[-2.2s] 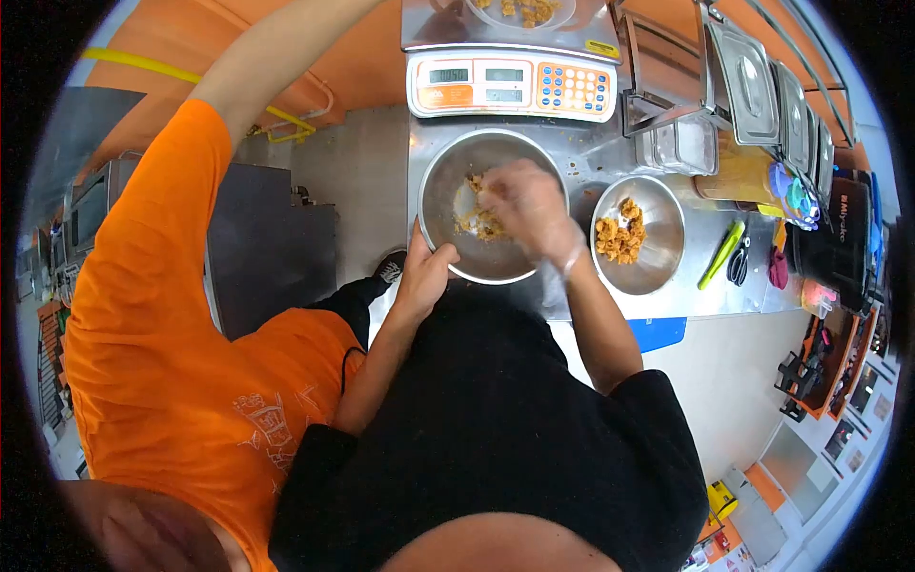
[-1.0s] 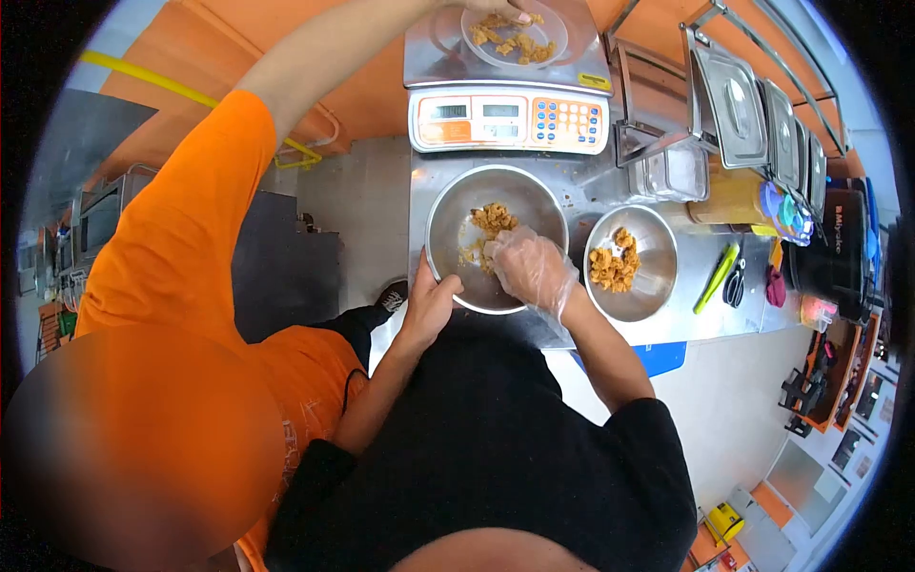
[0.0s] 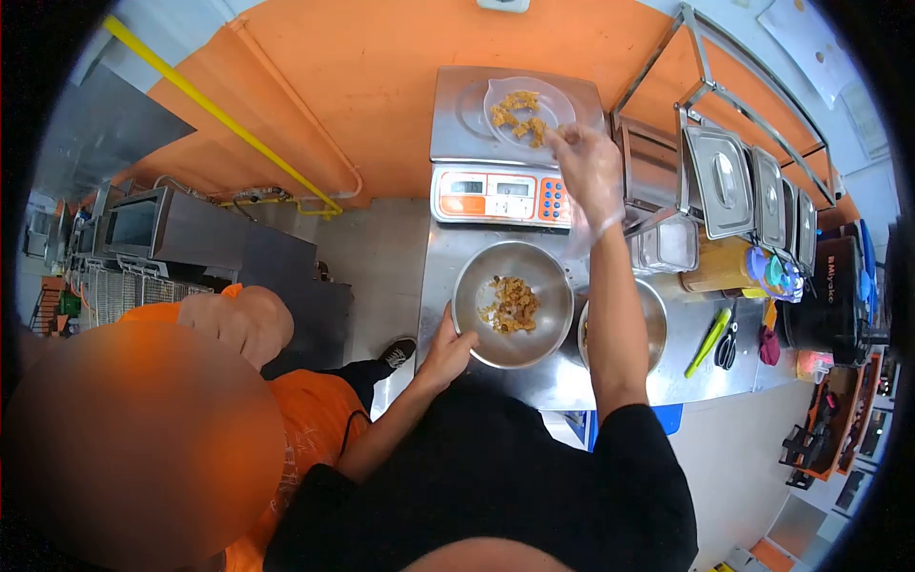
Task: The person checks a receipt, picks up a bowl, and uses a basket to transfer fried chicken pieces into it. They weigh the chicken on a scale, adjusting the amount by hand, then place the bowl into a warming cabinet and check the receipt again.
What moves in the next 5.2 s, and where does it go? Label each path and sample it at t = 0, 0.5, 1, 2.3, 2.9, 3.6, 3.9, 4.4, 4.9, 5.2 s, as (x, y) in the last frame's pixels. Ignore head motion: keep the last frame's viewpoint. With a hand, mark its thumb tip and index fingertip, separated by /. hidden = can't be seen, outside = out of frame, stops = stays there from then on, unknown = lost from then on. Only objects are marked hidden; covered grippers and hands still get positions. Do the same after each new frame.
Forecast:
small fried chicken morsel: hidden hidden hidden hidden (517, 308) (501, 331) (498, 326) (484, 303) hidden hidden
left hand: (473, 340)/(469, 302) (468, 332)/(462, 294) (471, 334)/(466, 297) (478, 342)/(475, 301) (476, 344)/(472, 303) (494, 334)/(481, 302) (492, 335)/(492, 325) (467, 321)/(468, 312) (411, 567)/(423, 568) (352, 464)/(362, 466)
right hand: (551, 133)/(561, 139) (568, 141)/(570, 134) (520, 302)/(524, 294) (531, 317)/(523, 302) (526, 313)/(520, 311) (513, 327)/(514, 321) (504, 325)/(506, 322) (504, 317)/(504, 313) (513, 335)/(516, 321) (508, 354)/(504, 342)

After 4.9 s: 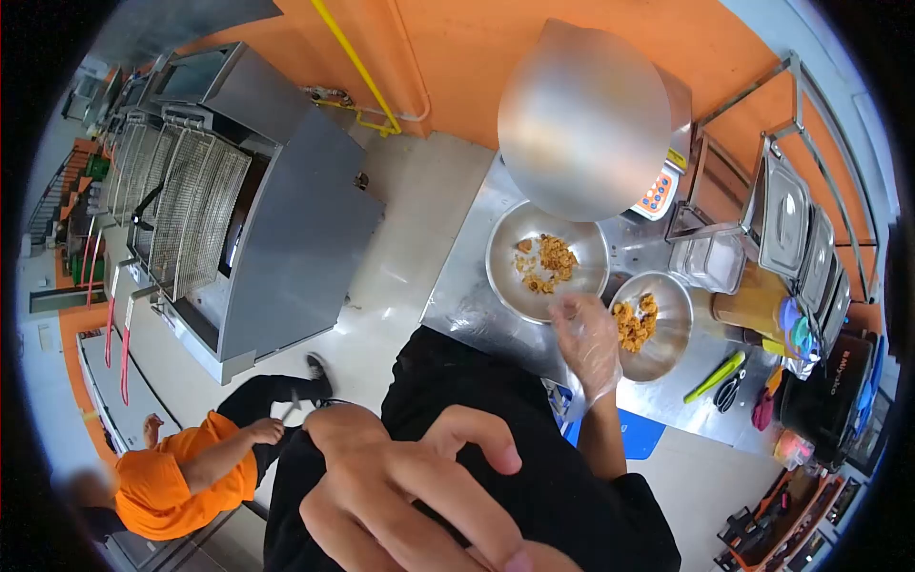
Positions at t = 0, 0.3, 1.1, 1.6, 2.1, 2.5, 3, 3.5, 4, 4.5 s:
large steel mixing bowl: (548, 260) (544, 266) (632, 525) (683, 562) (747, 542) (806, 502) (843, 475) (854, 462) (861, 442) (863, 440)
left hand: outside (375, 458)/(395, 467) (520, 467)/(513, 464) (640, 496)/(628, 494) (730, 487)/(726, 483) (806, 477)/(810, 470) (844, 450)/(850, 449) stops
right hand: (560, 313)/(568, 299) (537, 331)/(538, 318) (598, 562)/(609, 559) outside (739, 548)/(741, 548) (798, 509)/(799, 509) (835, 483)/(836, 483) (847, 473)/(849, 473) (855, 458)/(858, 456) (828, 463)/(830, 460)

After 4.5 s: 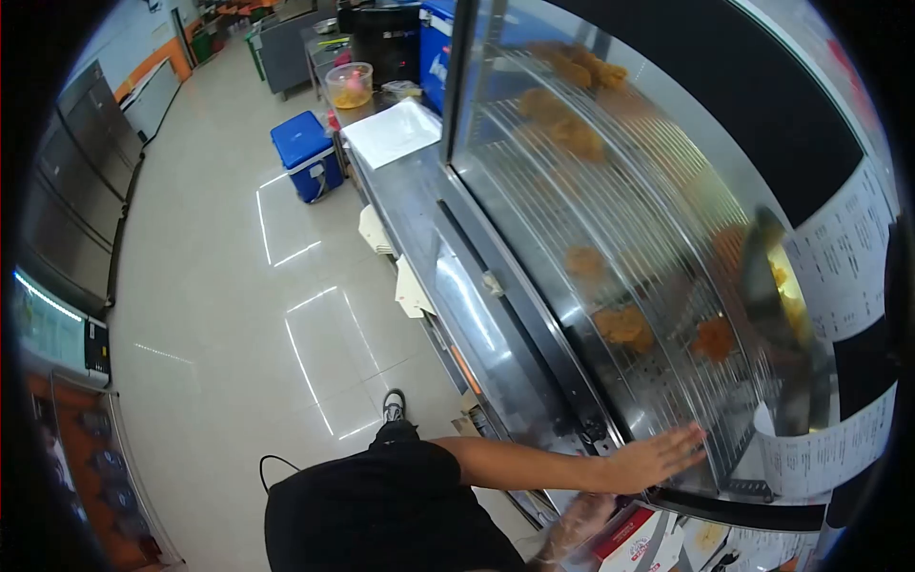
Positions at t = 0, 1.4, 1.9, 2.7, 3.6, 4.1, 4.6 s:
clear plastic container: outside outside outside outside (325, 7) outside (375, 3)
left hand: (666, 465)/(700, 443) (177, 207)/(177, 211) (283, 30)/(286, 31) (346, 0)/(350, 1) (318, 12)/(327, 6) outside (364, 6)/(366, 7)
right hand: (584, 493)/(597, 486) (278, 116)/(281, 118) (287, 87)/(288, 90) (322, 10)/(323, 11) (309, 15)/(311, 14) (302, 25)/(303, 25) (274, 62)/(274, 64)

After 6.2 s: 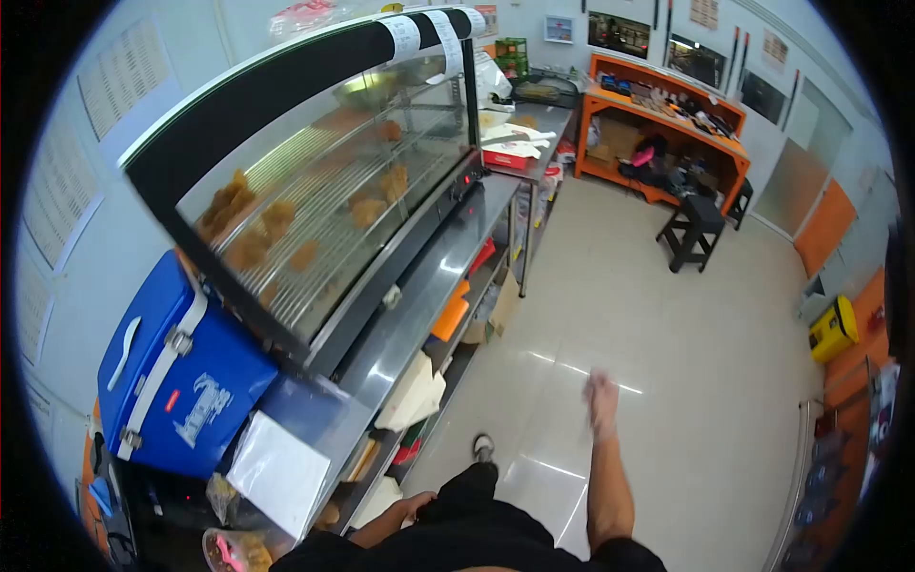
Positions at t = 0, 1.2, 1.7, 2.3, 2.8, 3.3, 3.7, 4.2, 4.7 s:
long printed receipt: (448, 46) (453, 47) (456, 52) (454, 50) (455, 49) (456, 42) (459, 43) (465, 42) (472, 44)
left hand: (440, 494)/(443, 497) (452, 71)/(440, 70) (450, 71)/(446, 71) (451, 70)/(443, 70) (452, 69)/(443, 68) (454, 66)/(446, 64) (457, 66)/(446, 63) (464, 64)/(446, 57) (469, 61)/(455, 55)
right hand: (594, 384)/(591, 383) (519, 59)/(514, 60) (516, 109)/(514, 108) (522, 126)/(520, 127) (525, 135)/(523, 138) stops

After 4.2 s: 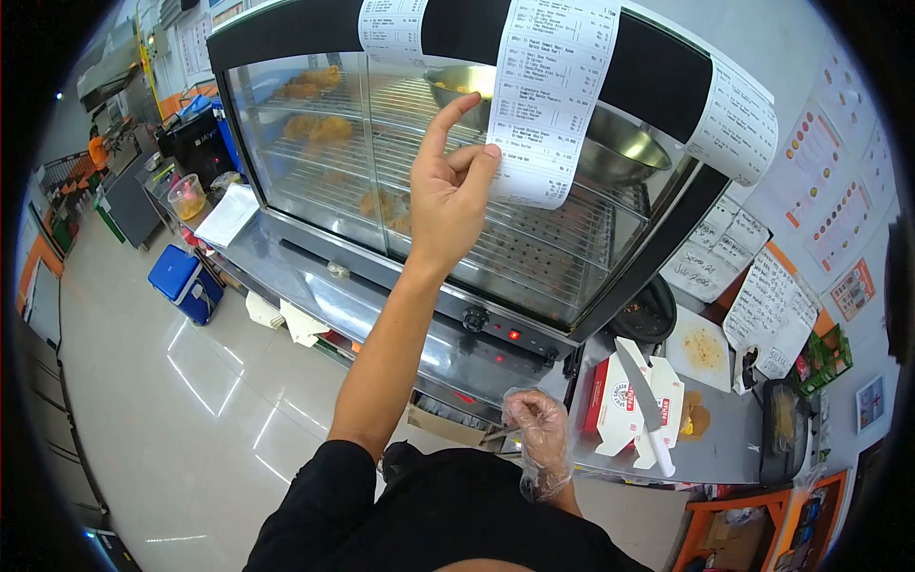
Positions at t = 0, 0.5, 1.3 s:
long printed receipt: (550, 100) (548, 111) (549, 118)
left hand: (495, 150)/(475, 103) (496, 151)/(479, 110) (503, 152)/(491, 117)

